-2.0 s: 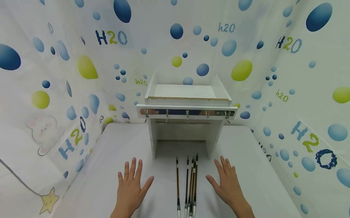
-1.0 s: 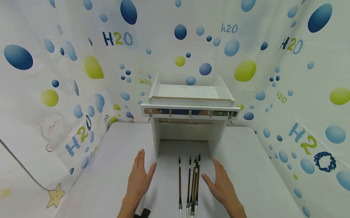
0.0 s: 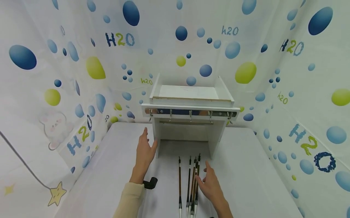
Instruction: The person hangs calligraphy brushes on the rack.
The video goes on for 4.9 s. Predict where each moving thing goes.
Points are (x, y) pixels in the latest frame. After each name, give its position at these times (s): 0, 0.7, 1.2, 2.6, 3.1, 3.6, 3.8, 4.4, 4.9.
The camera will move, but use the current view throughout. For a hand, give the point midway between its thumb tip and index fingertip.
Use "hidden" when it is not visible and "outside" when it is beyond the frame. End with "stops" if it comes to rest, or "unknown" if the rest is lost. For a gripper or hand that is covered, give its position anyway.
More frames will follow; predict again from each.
brown calligraphy brush: (197, 183) (197, 183) (198, 183) (197, 183) (202, 175) (209, 161) (212, 159) (218, 158) (219, 156)
left hand: (147, 134) (151, 128) stops
right hand: (197, 169) (195, 173) (194, 176) (194, 176) (199, 169) (204, 162) (207, 159) (214, 156) (215, 155)

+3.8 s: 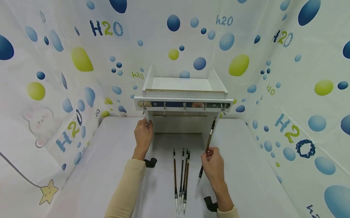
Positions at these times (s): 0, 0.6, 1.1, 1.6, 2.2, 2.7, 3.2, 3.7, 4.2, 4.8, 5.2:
brown calligraphy brush: (207, 151) (212, 150) (213, 148) (213, 147) (215, 142) (217, 137) stops
right hand: (202, 152) (208, 148) (209, 147) (209, 146) (209, 144) (211, 140) (211, 140) (213, 137) (206, 137) (197, 142) (192, 150)

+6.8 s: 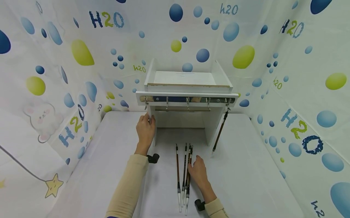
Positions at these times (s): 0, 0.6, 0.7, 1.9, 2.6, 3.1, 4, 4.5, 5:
dark brown calligraphy brush with white label: (189, 178) (189, 178) (189, 178) (191, 177) (194, 169) (197, 161) (202, 149) (203, 144) (203, 142)
right hand: (189, 160) (187, 162) (187, 162) (187, 166) (192, 153) (195, 147) (200, 141) (201, 137) (200, 134)

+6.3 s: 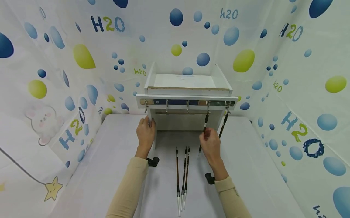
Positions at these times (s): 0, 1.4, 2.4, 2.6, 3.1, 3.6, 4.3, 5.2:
reddish-brown calligraphy brush with white label: (187, 176) (187, 176) (187, 176) (187, 176) (187, 176) (187, 176) (188, 173) (189, 157)
right hand: (200, 132) (198, 133) (185, 160) (185, 161) (185, 163) (184, 165) (184, 160) (185, 148)

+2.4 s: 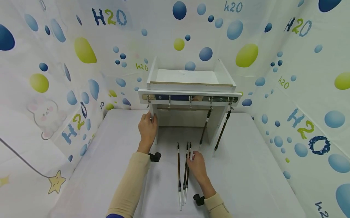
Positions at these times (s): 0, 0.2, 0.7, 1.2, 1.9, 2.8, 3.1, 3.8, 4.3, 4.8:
reddish-brown calligraphy brush with white label: (188, 172) (188, 172) (188, 172) (189, 171) (189, 169) (191, 153) (191, 149) (191, 143) (190, 140) (190, 140)
right hand: (186, 156) (186, 157) (186, 159) (185, 161) (186, 156) (187, 145) (188, 141) (187, 136) stops

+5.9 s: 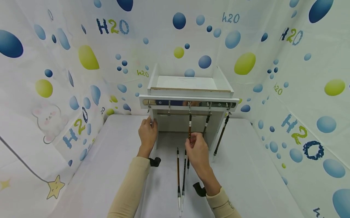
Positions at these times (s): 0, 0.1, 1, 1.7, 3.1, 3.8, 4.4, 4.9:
reddish-brown calligraphy brush with white label: (189, 144) (189, 144) (189, 142) (189, 140) (187, 134) stops
right hand: (184, 138) (185, 137) (184, 138) (184, 136) (182, 133) (183, 130) (199, 113) (228, 93)

